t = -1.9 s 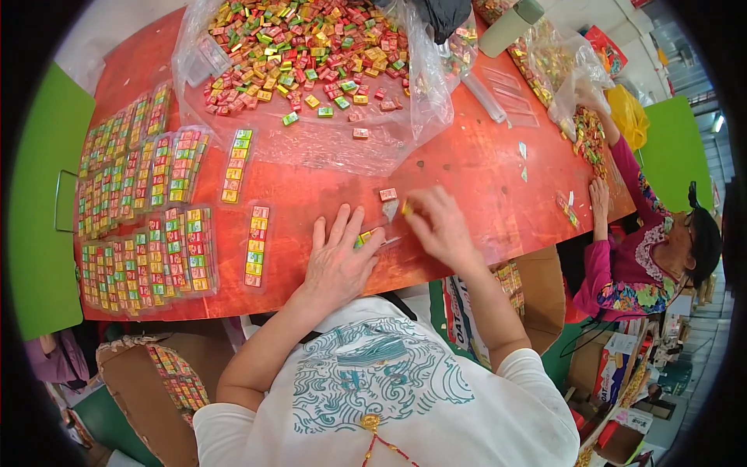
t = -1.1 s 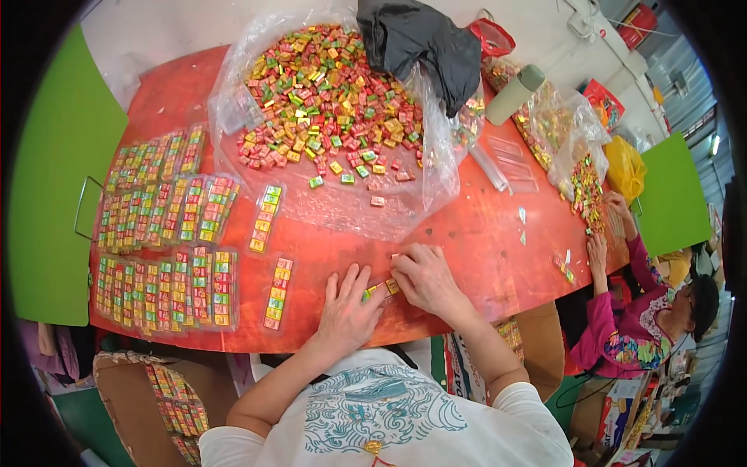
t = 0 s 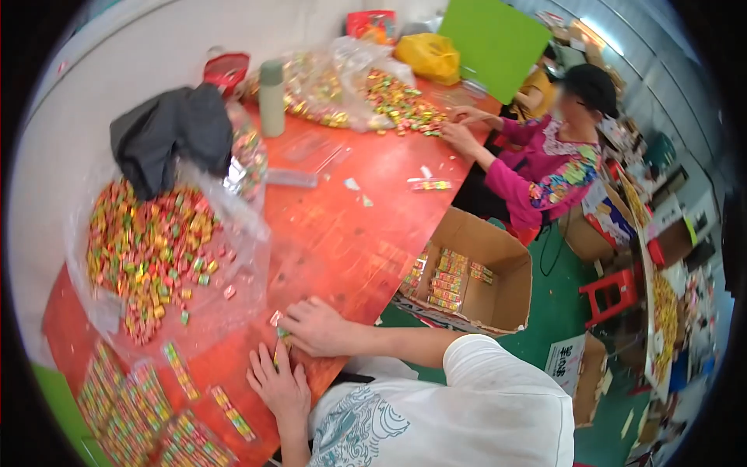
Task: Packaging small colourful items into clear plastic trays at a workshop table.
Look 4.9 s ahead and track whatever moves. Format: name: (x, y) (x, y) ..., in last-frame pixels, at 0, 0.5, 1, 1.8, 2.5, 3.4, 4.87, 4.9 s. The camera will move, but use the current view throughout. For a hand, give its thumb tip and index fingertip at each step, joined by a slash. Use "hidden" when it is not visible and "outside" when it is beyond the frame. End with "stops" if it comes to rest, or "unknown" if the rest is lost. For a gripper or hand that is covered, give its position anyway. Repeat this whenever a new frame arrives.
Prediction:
clear tray of colourful candies: (281, 346) (280, 347) (283, 350) (274, 357) (230, 389) (167, 374) (159, 382) (159, 381)
clear tray of colourful candies: (233, 413) (233, 413) (233, 413) (233, 413) (222, 404) (176, 375) hidden hidden
left hand: (298, 367)/(276, 344) (291, 361)/(269, 337) (286, 353)/(262, 330) (255, 375)/(231, 356) (261, 398)/(227, 380) (201, 374)/(169, 356) (177, 344)/(151, 327) (175, 343)/(151, 325)
right hand: (289, 339)/(284, 323) (278, 331)/(273, 318) (276, 334)/(271, 323) (292, 304)/(284, 296) (306, 304)/(294, 295) (303, 319)/(291, 316) (304, 327)/(292, 322) (304, 327)/(292, 323)

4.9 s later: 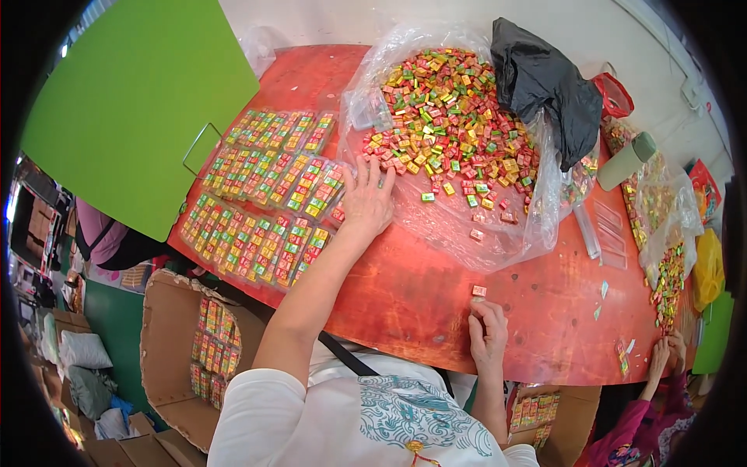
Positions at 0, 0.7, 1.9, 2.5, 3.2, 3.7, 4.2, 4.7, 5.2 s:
stack of clear plastic trays: (586, 230) (586, 230) (561, 217) (570, 234) stops
clear plastic tray: hidden (607, 215) (607, 215) (603, 223) (573, 290) (502, 311) (470, 295) (460, 284) (448, 281)
clear plastic tray: hidden (610, 230) (610, 230) (607, 237) (579, 302) (515, 323) (489, 303) (460, 305) (452, 302)
clear plastic tray: hidden (612, 245) (612, 245) (608, 249) (577, 314) (518, 339) (492, 327) (459, 328) (454, 328)
clear plastic tray: hidden (613, 259) (613, 259) (608, 260) (566, 310) (515, 355) (482, 347) (448, 352) (442, 354)
left hand: (387, 196)/(389, 165) (376, 186)/(377, 156) (466, 283)/(476, 251) (456, 278)/(466, 248) (465, 293)/(488, 271) (474, 284)/(488, 264) (434, 295)/(444, 269) (445, 318)/(455, 278) (431, 363)/(459, 323)
right hand: (473, 318)/(474, 305) (466, 319)/(468, 306) (560, 234)/(567, 220) (587, 222)/(597, 215) (554, 289)/(573, 278) (485, 328)/(505, 309) (430, 311)/(448, 290) (489, 313)/(503, 296) (475, 317)/(491, 295)

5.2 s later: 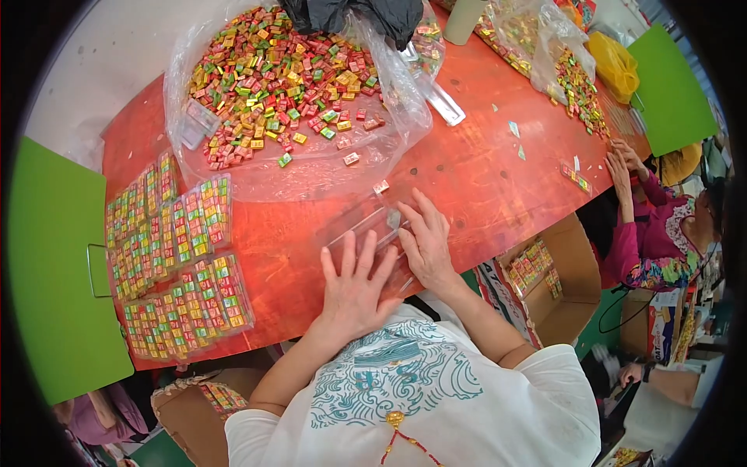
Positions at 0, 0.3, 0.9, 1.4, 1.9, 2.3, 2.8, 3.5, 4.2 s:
clear plastic tray: (354, 219) (348, 223) (341, 224) (336, 210) (334, 224) stops
clear plastic tray: (370, 236) (365, 241) (353, 241) stops
clear plastic tray: (389, 257) (383, 260) (366, 261) stops
clear plastic tray: (399, 285) (392, 285) (365, 292) stops
row of wrapped candies: hidden hidden hidden hidden hidden hidden hidden (311, 159) (301, 171)
left hand: (397, 299)/(391, 249) (379, 295)/(382, 250) (372, 299)/(369, 257) (347, 251)/(331, 210) (320, 128)/(310, 106) (298, 161)/(289, 129) (303, 170)/(297, 141) (345, 240)/(349, 231) outside
right hand: (402, 232)/(402, 204) (380, 236)/(372, 213) (391, 229)/(387, 212) (368, 203)/(357, 188) (335, 121)/(339, 101) (309, 155)/(307, 128) (313, 164)/(314, 142) (321, 178)/(319, 148) (315, 181)/(314, 148)

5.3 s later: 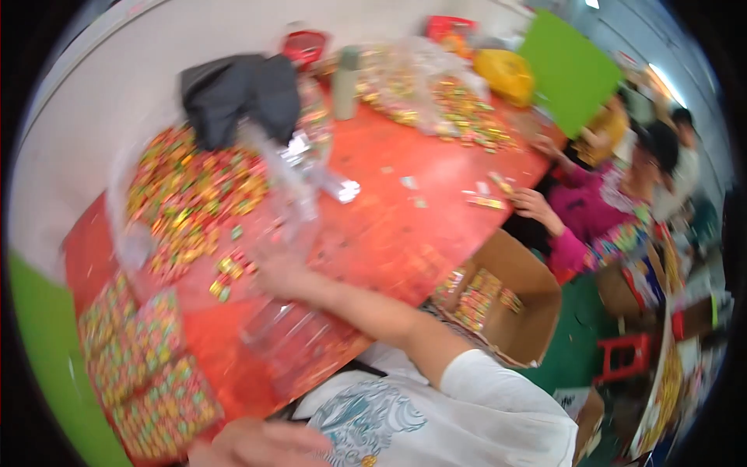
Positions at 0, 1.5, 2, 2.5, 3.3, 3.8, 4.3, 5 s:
row of wrapped candies: (229, 276) (239, 302) (243, 299) (241, 296) (244, 290) (239, 295) (235, 302) (243, 292)
left hand: outside (235, 312)/(225, 308) (243, 309)/(227, 293) (244, 310)/(228, 297) (245, 303)/(231, 298) (243, 302)/(230, 297) (242, 315)/(214, 297) (244, 303)/(230, 290)
right hand: (259, 278)/(249, 248) (247, 299)/(242, 291) (247, 274)/(238, 268) (258, 293)/(246, 281) (250, 279)/(248, 268) (236, 260)/(236, 254) (237, 265)/(234, 257) (244, 282)/(238, 270)

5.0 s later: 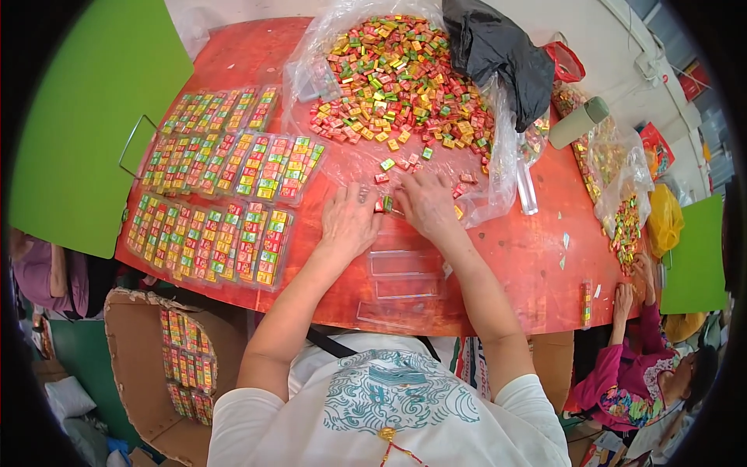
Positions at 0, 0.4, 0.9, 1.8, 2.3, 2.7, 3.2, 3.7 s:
row of wrapped candies: (384, 204) (392, 202) (388, 201) (392, 199) (388, 199) (379, 201) (387, 204) (406, 238)
left hand: (378, 214)/(375, 194) (388, 214)/(386, 191) (384, 211)/(381, 183) (385, 209)/(386, 190) (368, 204)/(368, 178) (360, 219)/(362, 188) (365, 216)/(375, 199) (386, 247)/(389, 213)
right hand: (395, 198)/(399, 184) (407, 193)/(416, 190) (395, 202)/(402, 192) (416, 183)/(420, 170) (410, 202)/(402, 177) (400, 207)/(391, 184) (401, 211)/(399, 197) (430, 241)/(427, 222)

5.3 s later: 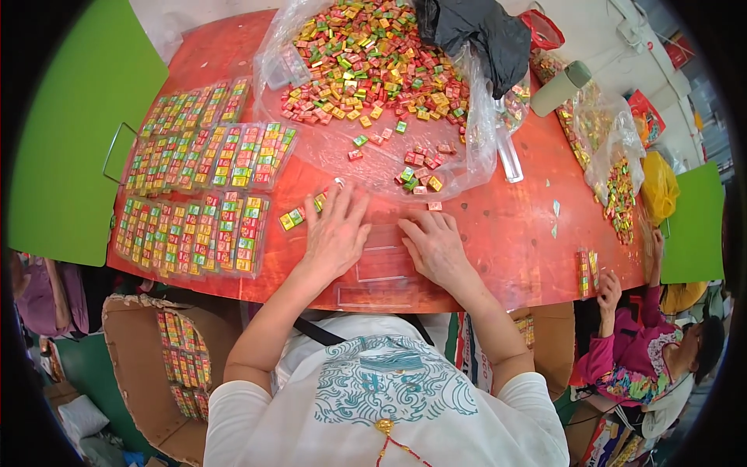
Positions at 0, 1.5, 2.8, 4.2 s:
row of wrapped candies: (416, 180) (390, 184) (394, 186) (382, 180)
left hand: (366, 229)/(364, 194) (364, 191)/(366, 168) (385, 198)/(392, 174) (347, 185)/(349, 155)
right hand: (407, 243)/(401, 223) (414, 190)/(420, 180) (411, 192)/(414, 180) (407, 192)/(409, 174)

